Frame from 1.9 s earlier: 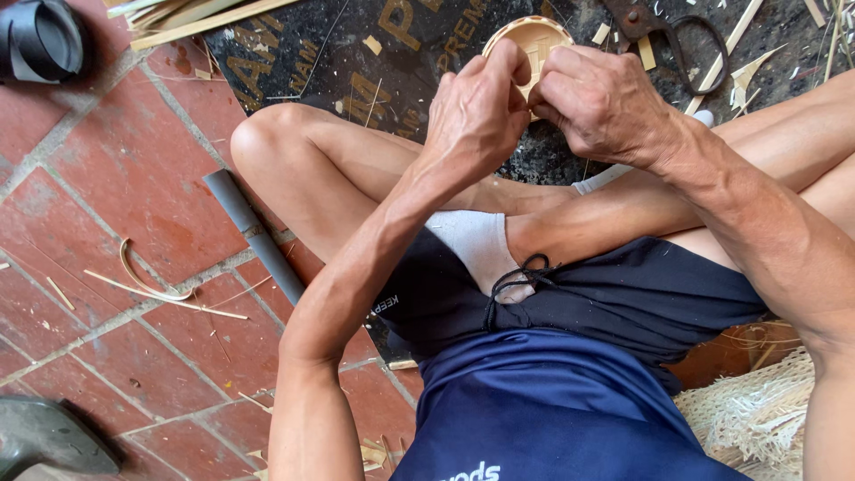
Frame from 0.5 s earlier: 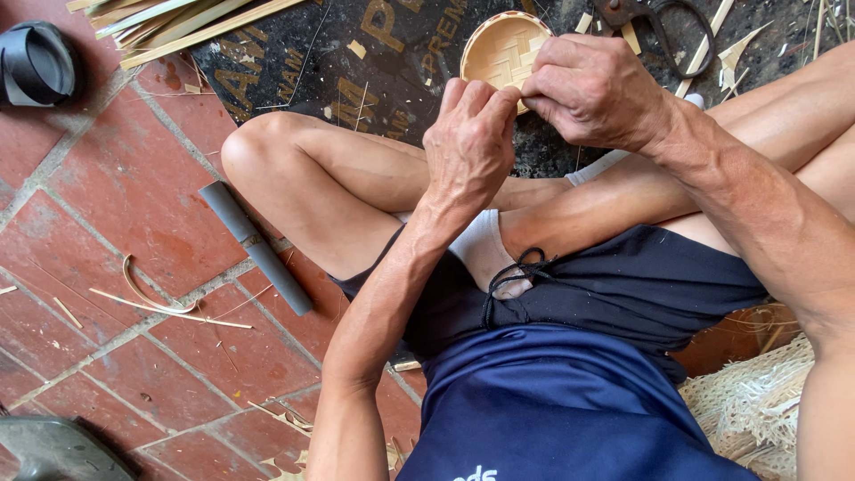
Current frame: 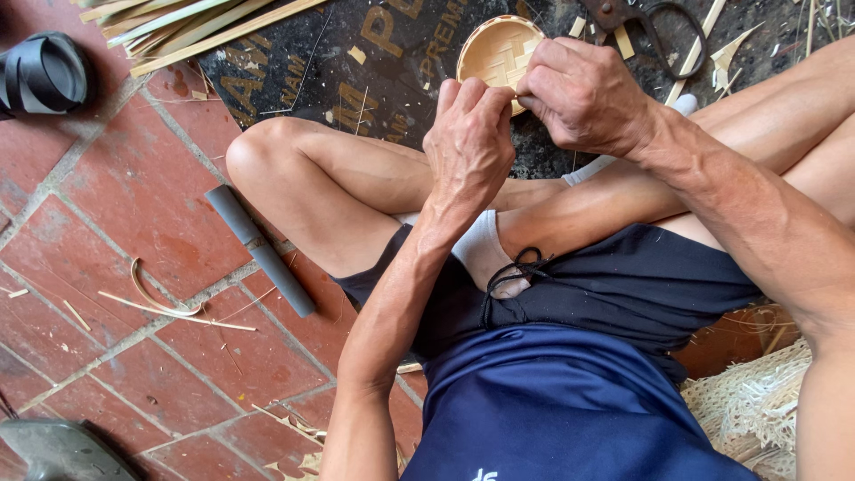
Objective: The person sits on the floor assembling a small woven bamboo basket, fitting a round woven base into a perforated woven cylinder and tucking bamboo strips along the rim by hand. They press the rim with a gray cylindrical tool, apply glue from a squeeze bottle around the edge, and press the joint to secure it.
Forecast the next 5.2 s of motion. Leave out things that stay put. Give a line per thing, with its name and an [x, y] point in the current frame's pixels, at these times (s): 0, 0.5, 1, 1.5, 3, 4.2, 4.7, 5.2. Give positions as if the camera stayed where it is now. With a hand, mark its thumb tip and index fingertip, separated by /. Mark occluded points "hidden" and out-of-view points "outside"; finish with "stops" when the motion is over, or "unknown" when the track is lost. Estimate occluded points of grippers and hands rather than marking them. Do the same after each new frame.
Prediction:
small woven bamboo basket: [502, 60] [503, 59] [501, 61] [501, 62] [521, 52] [489, 42] [503, 64] [512, 76]
left hand: [507, 104]/[510, 98] [512, 106]/[515, 95] [511, 112]/[510, 111] [500, 117]/[495, 109] [467, 103]/[474, 68] [481, 100]/[435, 33] [505, 124]/[453, 39] [501, 133]/[457, 54]
right hand: [521, 99]/[528, 92] [524, 103]/[527, 93] [527, 109]/[528, 100] [523, 108]/[527, 100] [567, 38]/[570, 36] [557, 79]/[551, 40] [553, 56]/[550, 41] [560, 71]/[573, 50]

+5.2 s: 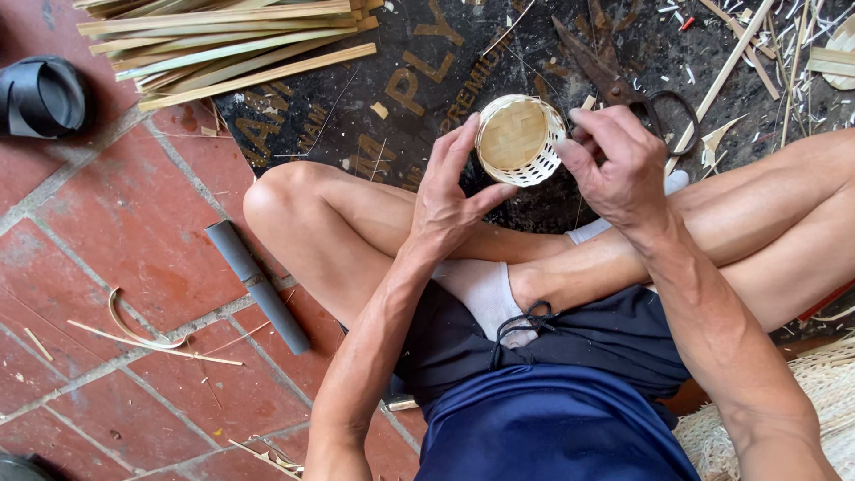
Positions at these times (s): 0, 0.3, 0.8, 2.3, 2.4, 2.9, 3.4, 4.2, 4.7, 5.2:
small woven bamboo basket: [521, 139] [519, 142] [525, 134] [500, 160] [500, 160] [509, 168] [500, 152] [470, 153] [505, 124] [516, 114]
left hand: [507, 187]/[472, 115] [495, 167]/[479, 124] [502, 165]/[487, 126] [476, 221]/[487, 204] [472, 218]/[480, 199] [468, 232]/[479, 211] [512, 188]/[507, 189] [478, 183]/[476, 185] [519, 154]/[512, 162] [531, 148]/[522, 159]
right hand: [565, 138]/[577, 120] [533, 189]/[536, 152] [532, 206]/[521, 142] [564, 184]/[570, 152] [548, 173]/[556, 133] [545, 191]/[541, 158] [542, 159]/[541, 129] [850, 158]/outside outside outside

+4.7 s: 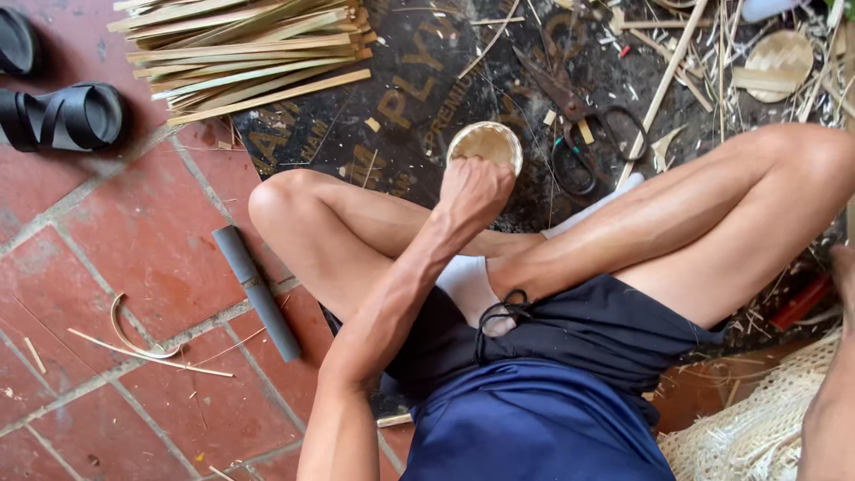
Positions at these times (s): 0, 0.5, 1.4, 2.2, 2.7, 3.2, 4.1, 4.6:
small woven bamboo basket: [484, 152] [493, 144] [495, 144] [494, 144] [494, 142] [495, 140] [486, 163] [488, 177]
knife with red handle: [808, 297] [665, 168] [487, 137] [509, 134] [510, 136] [535, 117] [532, 181] [504, 207]
left hand: [497, 178]/[491, 186] [507, 174]/[501, 183] [522, 171]/[514, 181] [519, 168]/[512, 178] [523, 155]/[517, 157] [519, 162]/[510, 171] [492, 225]/[465, 140] [488, 230]/[463, 155]
right hand: [810, 214]/[823, 206] [748, 169]/[755, 148] [512, 135]/[515, 132] [515, 129]/[524, 132] [515, 139]/[523, 134] [527, 117]/[529, 115] [525, 188]/[532, 177] [495, 209]/[497, 191]

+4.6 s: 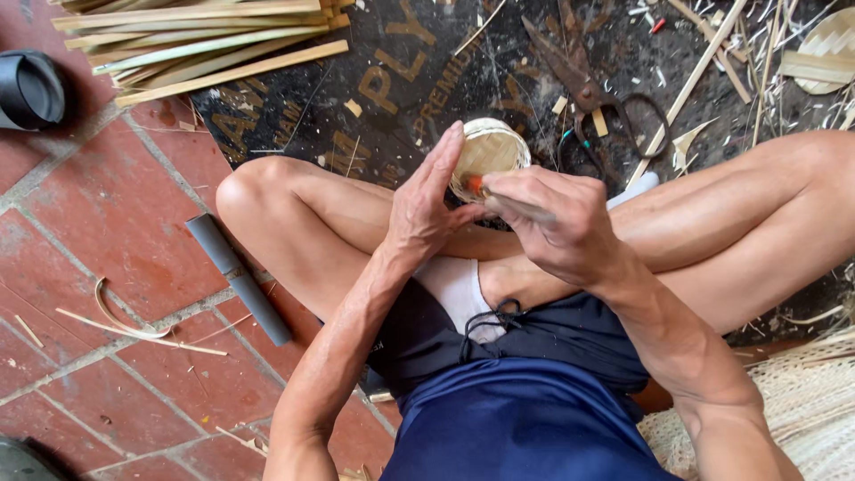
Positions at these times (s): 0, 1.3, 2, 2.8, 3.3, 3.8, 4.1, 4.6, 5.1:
small woven bamboo basket: [488, 160] [489, 155] [505, 164] [507, 166] [525, 157] [528, 142] stops
gray cylindrical pipe: [239, 279] [114, 254] [597, 228] [545, 190] [565, 220] [551, 188] [576, 199] [546, 172] [535, 183]
knife with red handle: [505, 198] [818, 289] stops
left hand: [486, 213]/[460, 131] [217, 286]/[184, 265] [524, 220]/[479, 140] [525, 220]/[484, 141] [556, 188]/[492, 114] [537, 188]/[497, 78] [559, 172]/[493, 99] [545, 176]/[500, 85] [545, 181]/[492, 103]
right hand: [494, 206]/[497, 187] outside [703, 321]/[664, 305] [596, 230]/[569, 232] [606, 291]/[600, 278] [587, 234]/[594, 216] [656, 274]/[639, 256] [607, 216]/[591, 204] [584, 226]/[569, 201]

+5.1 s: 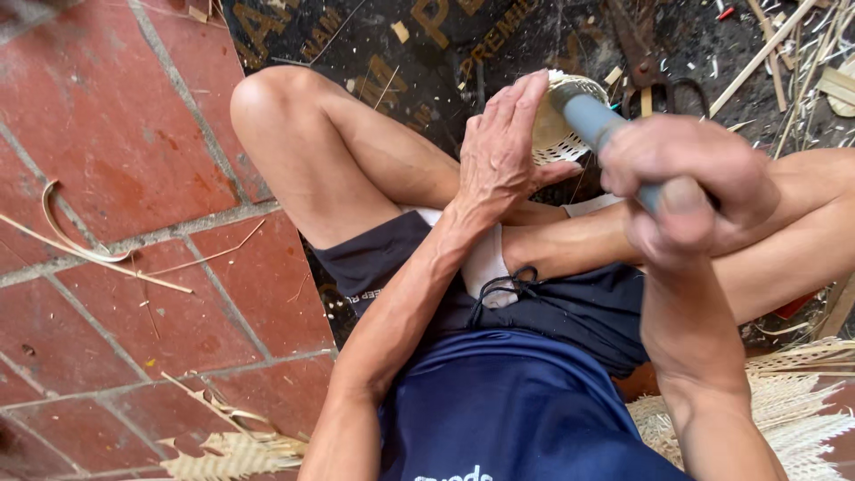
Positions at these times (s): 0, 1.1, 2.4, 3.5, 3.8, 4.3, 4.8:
small woven bamboo basket: [564, 118] [576, 110] [544, 116] [540, 97] [527, 106] [545, 76] [557, 103]
gray cylindrical pipe: [617, 144] [580, 127] hidden outside outside stops
glue squeeze bottle with red cap: hidden hidden hidden outside outside outside [757, 173]
left hand: [568, 167]/[540, 74] [568, 168]/[547, 73] [555, 185]/[501, 85] [562, 144]/[509, 35] [517, 160]/[480, 55] [542, 121]/[522, 31] [558, 140]/[508, 57]
right hand: [680, 188]/[663, 164] [704, 146]/[683, 125] [814, 149]/[797, 121] outside [772, 38]/[780, 37] outside [701, 191]/[787, 126]

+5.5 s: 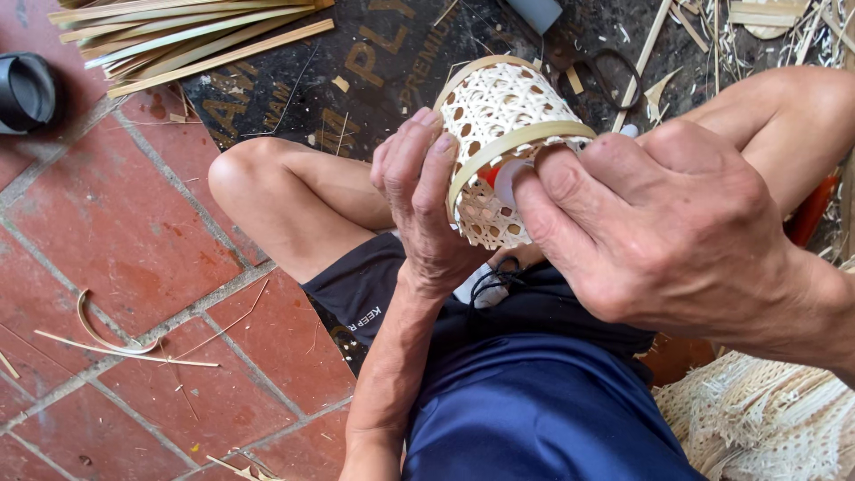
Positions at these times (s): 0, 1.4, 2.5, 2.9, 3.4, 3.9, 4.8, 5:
small woven bamboo basket: [510, 150] [520, 180] [421, 106] [474, 105] [496, 129] [464, 140] [434, 106] [459, 119]
glue squeeze bottle with red cap: [510, 179] [554, 166] [614, 154] [550, 171] [552, 182] [634, 145] outside outside
left hand: [530, 182]/[446, 139] [543, 224]/[476, 151] [374, 141]/[414, 107] [399, 135]/[494, 102] [424, 156]/[514, 131] [408, 170]/[486, 135] [400, 137]/[453, 103] [423, 148]/[480, 115]
right hand: [550, 201]/[551, 170] [557, 195]/[598, 176] [603, 181]/[630, 124] [546, 196]/[569, 148] [554, 200]/[568, 161] [625, 169]/[653, 126] unknown

